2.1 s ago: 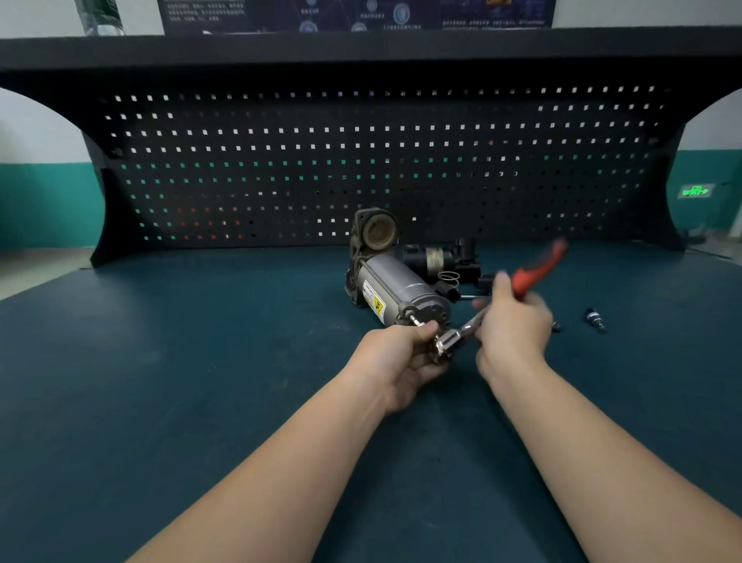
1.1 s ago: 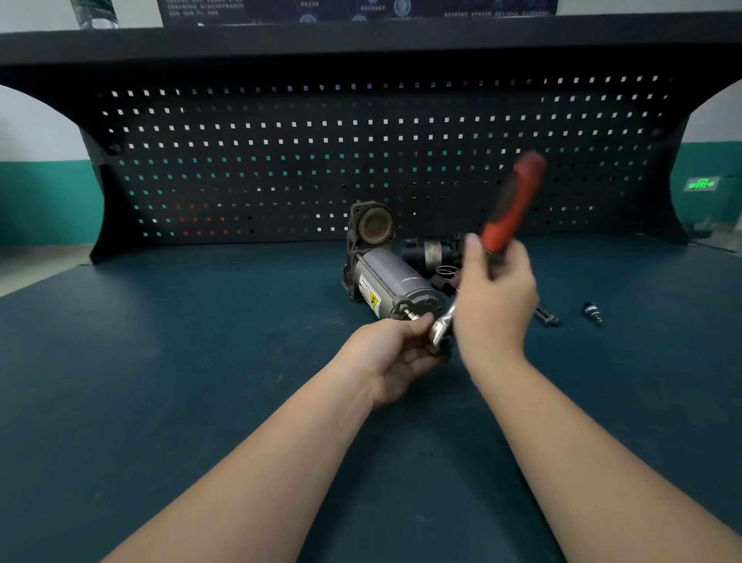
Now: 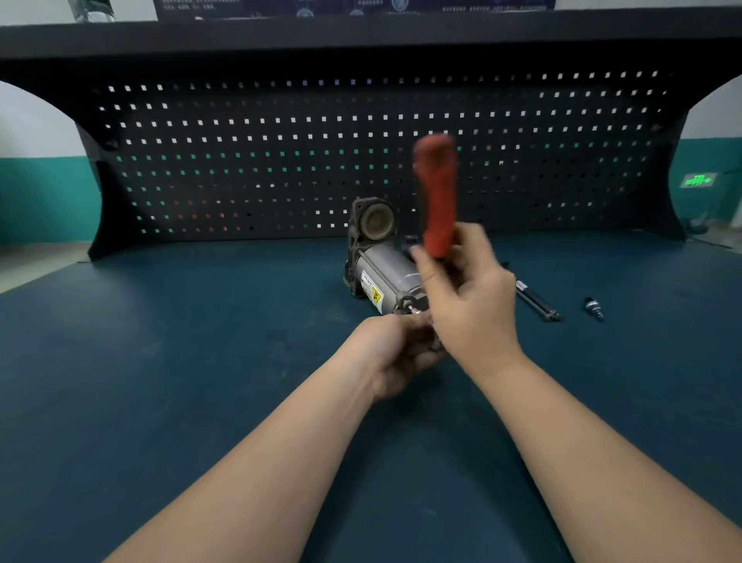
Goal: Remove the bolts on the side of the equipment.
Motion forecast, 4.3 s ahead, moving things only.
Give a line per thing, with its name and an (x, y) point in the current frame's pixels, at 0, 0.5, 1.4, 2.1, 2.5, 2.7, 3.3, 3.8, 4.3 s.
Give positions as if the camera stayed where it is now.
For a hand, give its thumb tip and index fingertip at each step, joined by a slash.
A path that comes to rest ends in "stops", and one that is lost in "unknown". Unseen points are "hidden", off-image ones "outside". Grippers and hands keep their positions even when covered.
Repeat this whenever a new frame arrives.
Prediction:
red-handled ratchet wrench: (438, 241) (417, 259) (499, 281) (488, 245) (493, 303) (493, 248) (503, 269) (489, 325) (500, 267)
left hand: (435, 324)/(447, 323) (438, 326)/(452, 325) (443, 318)/(448, 322) (444, 316)/(451, 320) (442, 317)/(448, 317) (445, 311)/(450, 318) (443, 310)/(446, 328) (439, 313)/(441, 322) (433, 317)/(442, 321)
right hand: (414, 249)/(425, 245) (396, 268)/(408, 255) (496, 254)/(494, 265) (470, 225)/(474, 233) (500, 272)/(497, 283) (483, 226)/(487, 238) (501, 246)/(498, 256) (496, 296)/(496, 302) (498, 243)/(499, 255)

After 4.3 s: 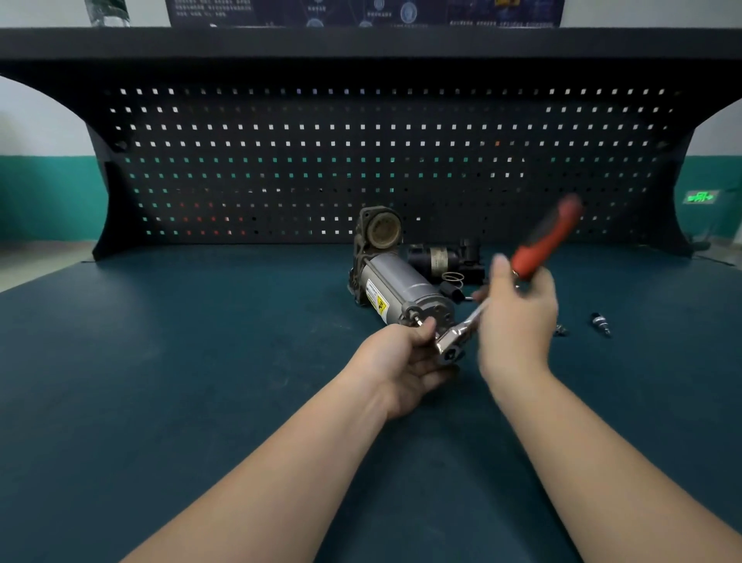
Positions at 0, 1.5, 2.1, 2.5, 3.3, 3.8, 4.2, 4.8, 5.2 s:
red-handled ratchet wrench: (508, 281) (499, 268) (465, 250) (483, 339) (484, 264) (428, 266) (438, 268) (535, 316) (543, 283)
left hand: (439, 329)/(448, 334) (440, 321)/(447, 337) (442, 333)/(454, 335) (438, 326)/(451, 333) (416, 313)/(425, 319) (448, 326)/(467, 324) (477, 333)/(486, 342) (486, 331)/(489, 330) (485, 330)/(488, 331)
right hand: (507, 256)/(508, 269) (488, 244)/(489, 259) (441, 251)/(451, 255) (488, 312)/(489, 317) (459, 252)/(471, 266) (413, 275)/(421, 256) (420, 277)/(424, 260) (540, 284)/(524, 291) (545, 256)/(535, 273)

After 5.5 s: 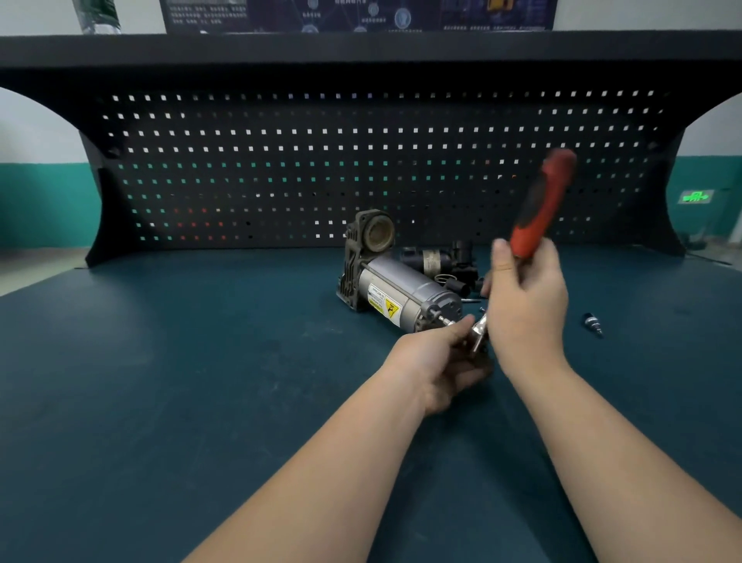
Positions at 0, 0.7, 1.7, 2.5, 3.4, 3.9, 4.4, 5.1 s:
red-handled ratchet wrench: (519, 255) (480, 249) (527, 255) (486, 252) (523, 308) (528, 292) (525, 263) (565, 324)
left hand: (479, 326)/(484, 334) (473, 326)/(483, 328) (471, 324)/(481, 330) (464, 330)/(478, 330) (469, 324)/(478, 329) (471, 327)/(478, 332) (469, 327)/(476, 330) (514, 345)/(522, 353)
right hand: (501, 237)/(502, 254) (457, 249)/(467, 255) (503, 237)/(504, 251) (455, 246)/(465, 259) (520, 280)/(513, 289) (525, 266)/(517, 276) (505, 239)/(503, 254) (535, 292)/(542, 304)

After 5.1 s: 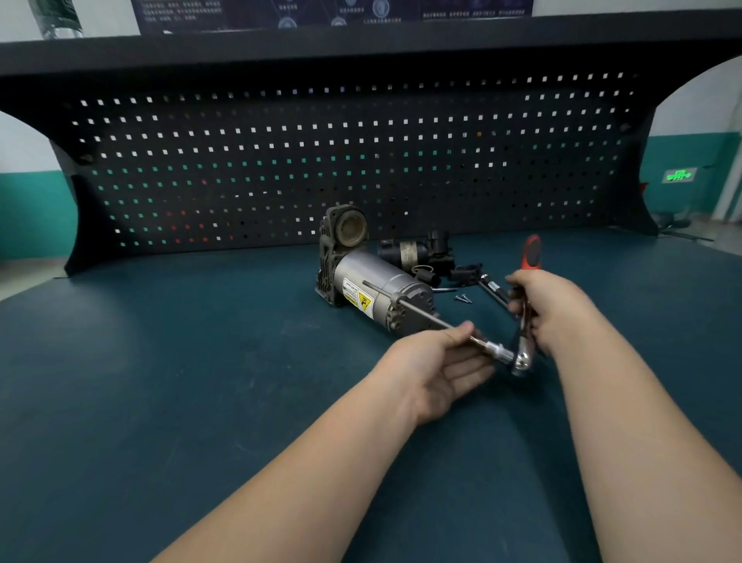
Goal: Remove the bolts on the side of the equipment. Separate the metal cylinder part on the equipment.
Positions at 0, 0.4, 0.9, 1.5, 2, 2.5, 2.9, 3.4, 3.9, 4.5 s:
red-handled ratchet wrench: (527, 308) (535, 310) (567, 311) (533, 317) (530, 329) stops
long steel bolt: (438, 322) (522, 326) (498, 311) (494, 301) stops
round metal end cap: (412, 309) (412, 309) (412, 309) (412, 309) (399, 307) (387, 305) (388, 306) (391, 307) (384, 320) (497, 260)
left hand: (479, 330)/(485, 338) (594, 401)/(600, 417) (493, 309)/(505, 313) (467, 260)/(456, 260) (427, 311)/(402, 280) (357, 291)/(367, 297) (367, 286)/(370, 301) (368, 287)/(369, 302) (364, 287)/(365, 304) (409, 304)/(371, 260)
right hand: (503, 278)/(508, 289) (496, 289)/(522, 306) (561, 280)/(573, 296) (522, 304)/(525, 308) (529, 324)/(566, 310) (341, 297)/(429, 288) (356, 304)/(435, 280) (358, 304)/(444, 284) (350, 314)/(428, 286) (511, 235)/(502, 249)

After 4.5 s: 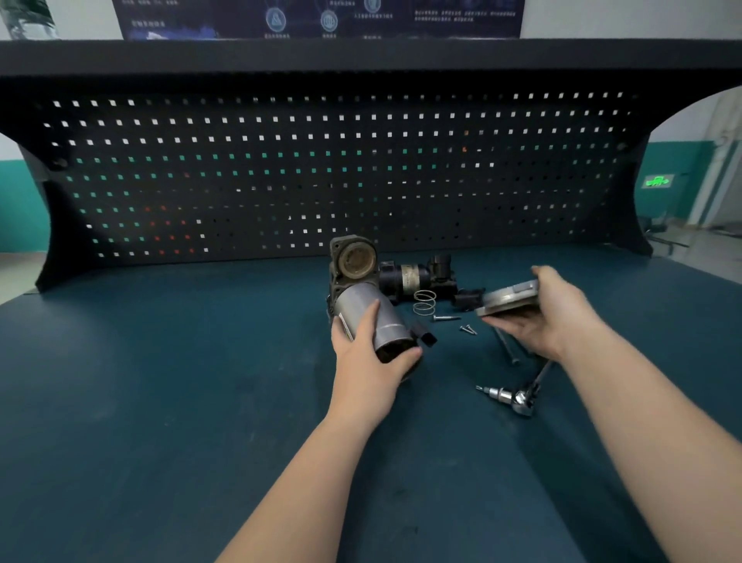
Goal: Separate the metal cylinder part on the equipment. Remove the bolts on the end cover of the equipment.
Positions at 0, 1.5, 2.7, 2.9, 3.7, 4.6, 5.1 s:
red-handled ratchet wrench: (539, 377) (539, 377) (539, 377) (539, 377) (539, 377) (543, 368) (526, 285)
compressor with silver cylinder motor: (364, 304) (337, 301) (340, 352) (342, 365) (339, 375) (333, 376) (331, 378)
round metal end cap: (509, 298) (433, 324) stops
left hand: (419, 347)/(378, 297) (343, 344)/(307, 301) (351, 258)/(357, 253) (351, 260)/(353, 267) (369, 308)/(358, 324) (402, 379)/(382, 323) (406, 379)/(385, 324)
right hand: (523, 273)/(514, 287) (391, 336)/(375, 335) (355, 316)/(361, 300) (363, 307)/(364, 319) (385, 324)/(378, 340) (514, 366)/(533, 377) (502, 293)/(510, 307)

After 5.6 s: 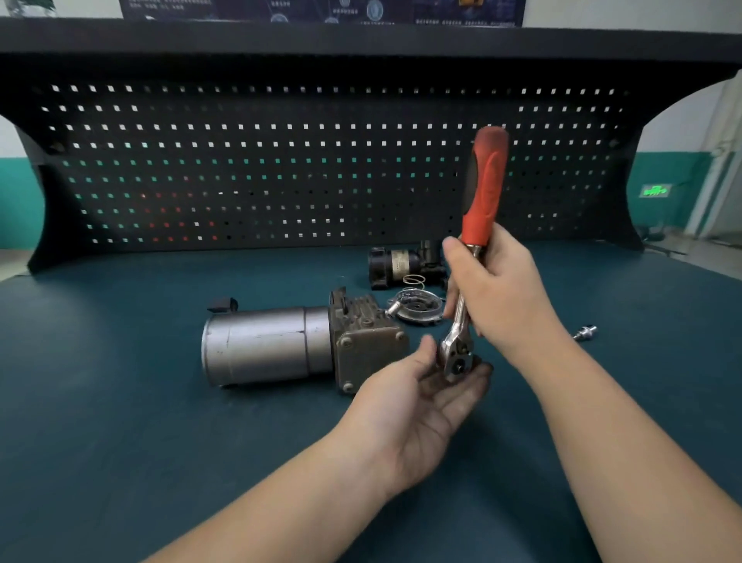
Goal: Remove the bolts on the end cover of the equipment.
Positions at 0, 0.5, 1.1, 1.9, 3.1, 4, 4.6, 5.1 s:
red-handled ratchet wrench: (473, 253) (472, 265) (450, 276) (464, 283) (494, 269) (491, 269) (459, 262) (451, 264)
left hand: (440, 337)/(473, 355) (436, 340)/(457, 350) (417, 335)/(433, 337) (421, 356)/(433, 359) (442, 328)/(452, 338) (439, 322)/(446, 330) (381, 292)/(403, 324) (350, 290)/(358, 323)
right hand: (445, 238)/(457, 259) (444, 244)/(458, 270) (418, 257)/(433, 278) (518, 321)/(529, 321) (495, 225)/(476, 256) (499, 223)/(481, 255) (434, 250)/(442, 256) (431, 242)/(432, 253)

